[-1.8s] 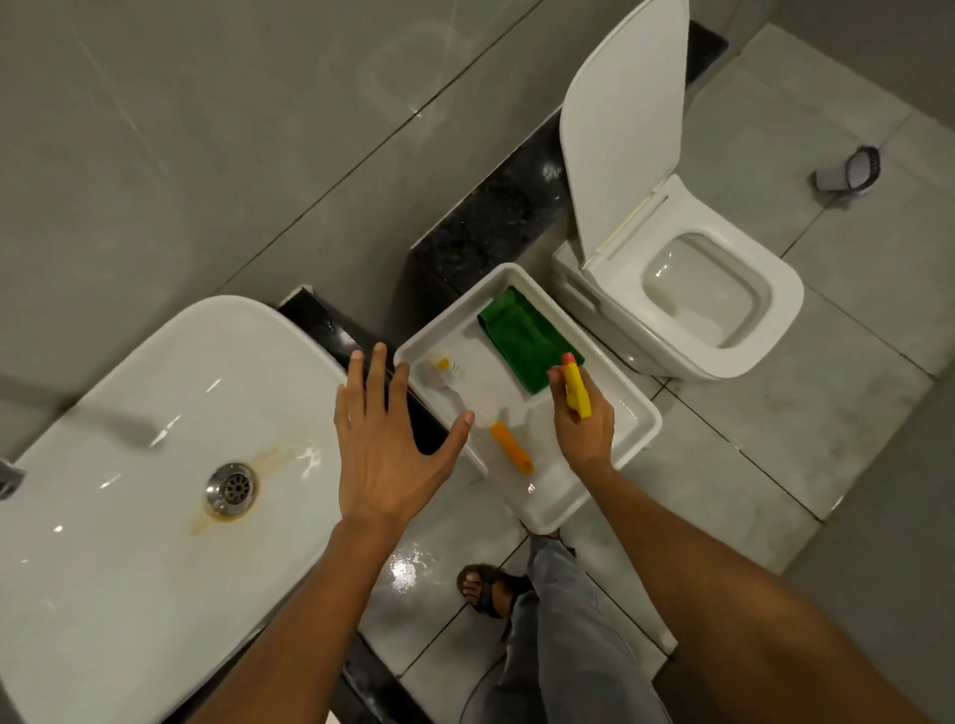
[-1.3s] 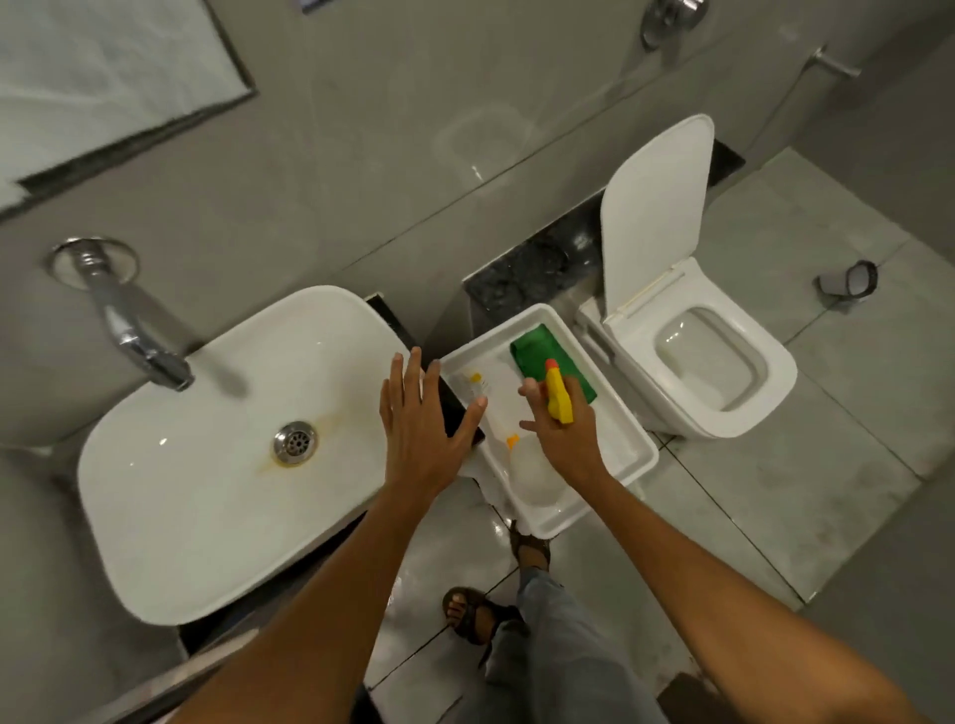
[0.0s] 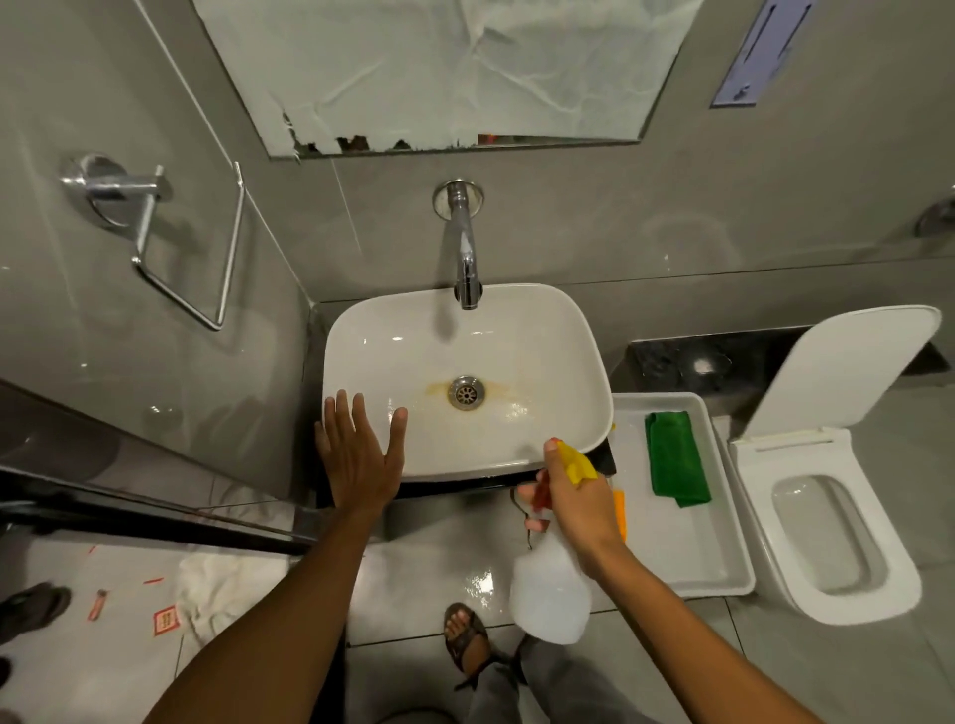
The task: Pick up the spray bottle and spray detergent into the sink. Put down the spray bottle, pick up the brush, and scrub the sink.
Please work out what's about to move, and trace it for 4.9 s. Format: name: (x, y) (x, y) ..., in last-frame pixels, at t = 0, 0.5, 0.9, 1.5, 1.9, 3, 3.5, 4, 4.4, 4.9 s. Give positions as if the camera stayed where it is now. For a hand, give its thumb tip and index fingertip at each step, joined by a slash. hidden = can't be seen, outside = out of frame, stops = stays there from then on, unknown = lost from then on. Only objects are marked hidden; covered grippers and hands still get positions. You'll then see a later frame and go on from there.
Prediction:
translucent spray bottle with yellow and red trigger: (554, 560) (562, 540) (506, 546) (588, 542) (680, 535) (689, 523) stops
white scrub brush with orange handle: (618, 496) (618, 496) (618, 496) (618, 496) (618, 496) (618, 496) (618, 496) (615, 470) (671, 465) (566, 408)
left hand: (399, 415)/(358, 398) (400, 415)/(361, 400) (397, 415)/(361, 402) (453, 427)/(415, 398) (614, 427)/(582, 378) (671, 437)/(642, 386) (673, 436)/(643, 386) (681, 434)/(647, 384) (676, 420)/(645, 374) (475, 374)/(446, 352)
right hand: (551, 442)/(533, 471) (565, 428)/(546, 453) (478, 433)/(481, 420) (578, 436)/(563, 454) (686, 450)/(677, 448) (687, 499)/(695, 499) (621, 508)/(637, 518) (616, 488)/(621, 492) (668, 466)/(660, 480) (563, 408)/(558, 435)

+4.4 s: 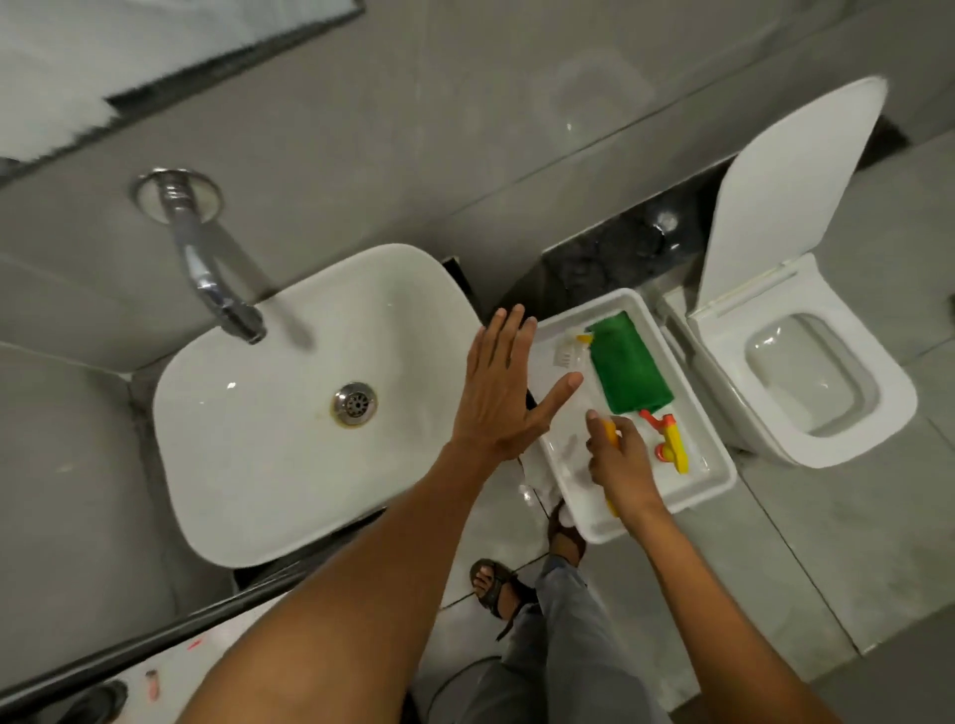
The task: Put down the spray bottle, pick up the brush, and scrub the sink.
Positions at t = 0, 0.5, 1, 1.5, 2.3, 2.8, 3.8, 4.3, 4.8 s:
white scrub brush with orange handle: (595, 411) (397, 443) (277, 518) (273, 479) (237, 468) (425, 400) (403, 385) (252, 516) (414, 354)
left hand: (571, 374)/(528, 321) (301, 420)/(277, 391) (201, 463)/(172, 449) (204, 459)/(178, 451) (191, 456)/(172, 451) (207, 456)/(159, 450) (202, 455)/(173, 447) (199, 458)/(170, 448) (197, 461)/(174, 446)
right hand: (592, 412)/(590, 429) (403, 437)/(420, 461) (305, 514)/(320, 524) (298, 472)/(341, 478) (258, 454)/(278, 485) (440, 388)/(479, 421) (425, 393)/(449, 397) (274, 519)/(308, 514) (438, 363)/(461, 356)

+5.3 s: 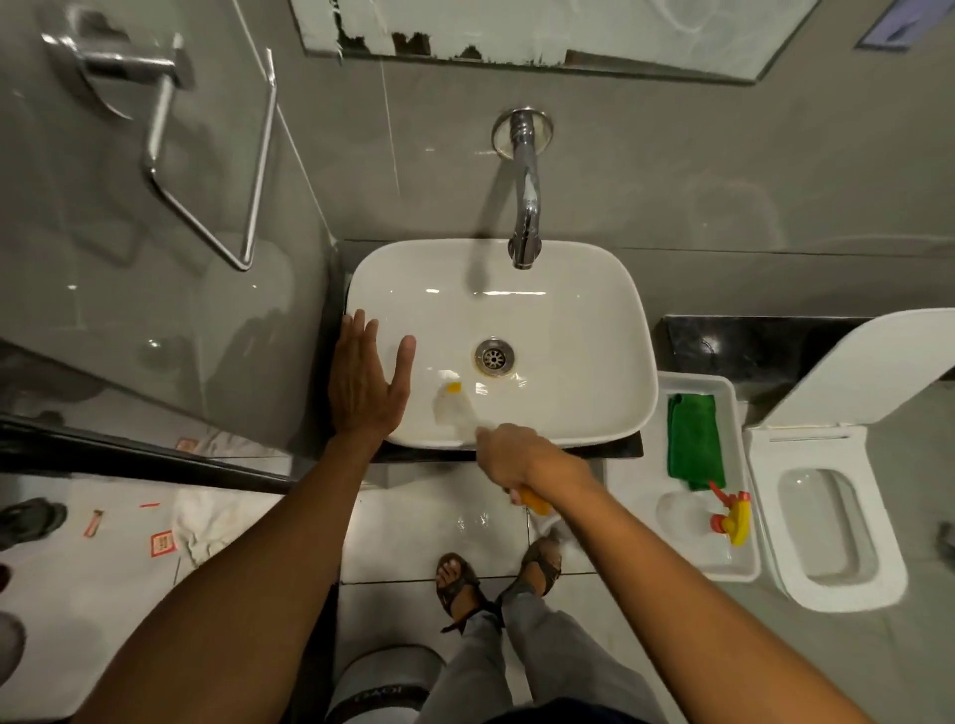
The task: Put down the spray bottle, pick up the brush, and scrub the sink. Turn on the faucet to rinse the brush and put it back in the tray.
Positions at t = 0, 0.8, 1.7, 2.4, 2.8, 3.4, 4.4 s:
white scrub brush with orange handle: (485, 437) (547, 383) (540, 379) (545, 392) (549, 372) (559, 382) (542, 375)
left hand: (406, 342)/(372, 320) (544, 243)/(519, 264) (537, 249)/(518, 263) (541, 258)/(510, 267) (550, 250)/(522, 265) (545, 239)/(533, 259) (544, 237)/(511, 254)
right hand: (503, 449)/(494, 457) (522, 396)/(554, 412) (541, 390)/(551, 406) (560, 405)/(544, 415) (554, 384)/(549, 402) (564, 392)/(566, 404) (545, 389)/(549, 398)

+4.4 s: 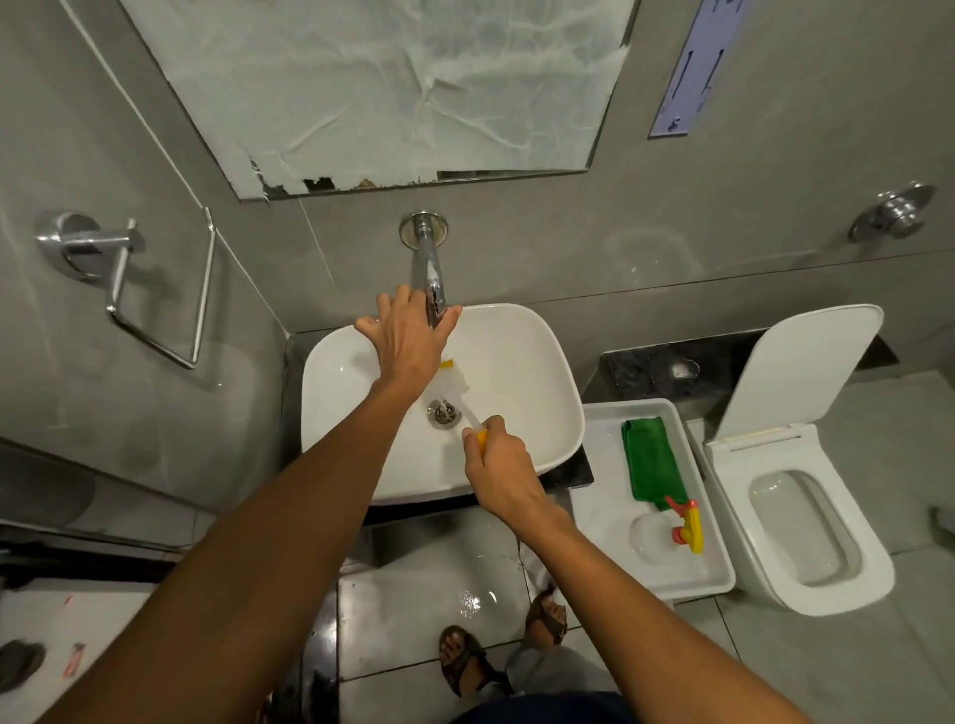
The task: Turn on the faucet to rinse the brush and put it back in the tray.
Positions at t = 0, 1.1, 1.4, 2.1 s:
white scrub brush with orange handle: (469, 418) (664, 444) (614, 469) (598, 474)
left hand: (451, 305)/(429, 322) (616, 397)/(583, 367) (627, 420)/(600, 374) (616, 411)/(600, 378)
right hand: (471, 430)/(479, 437) (674, 463)/(664, 481) (624, 483)/(618, 493) (605, 492)/(610, 486)

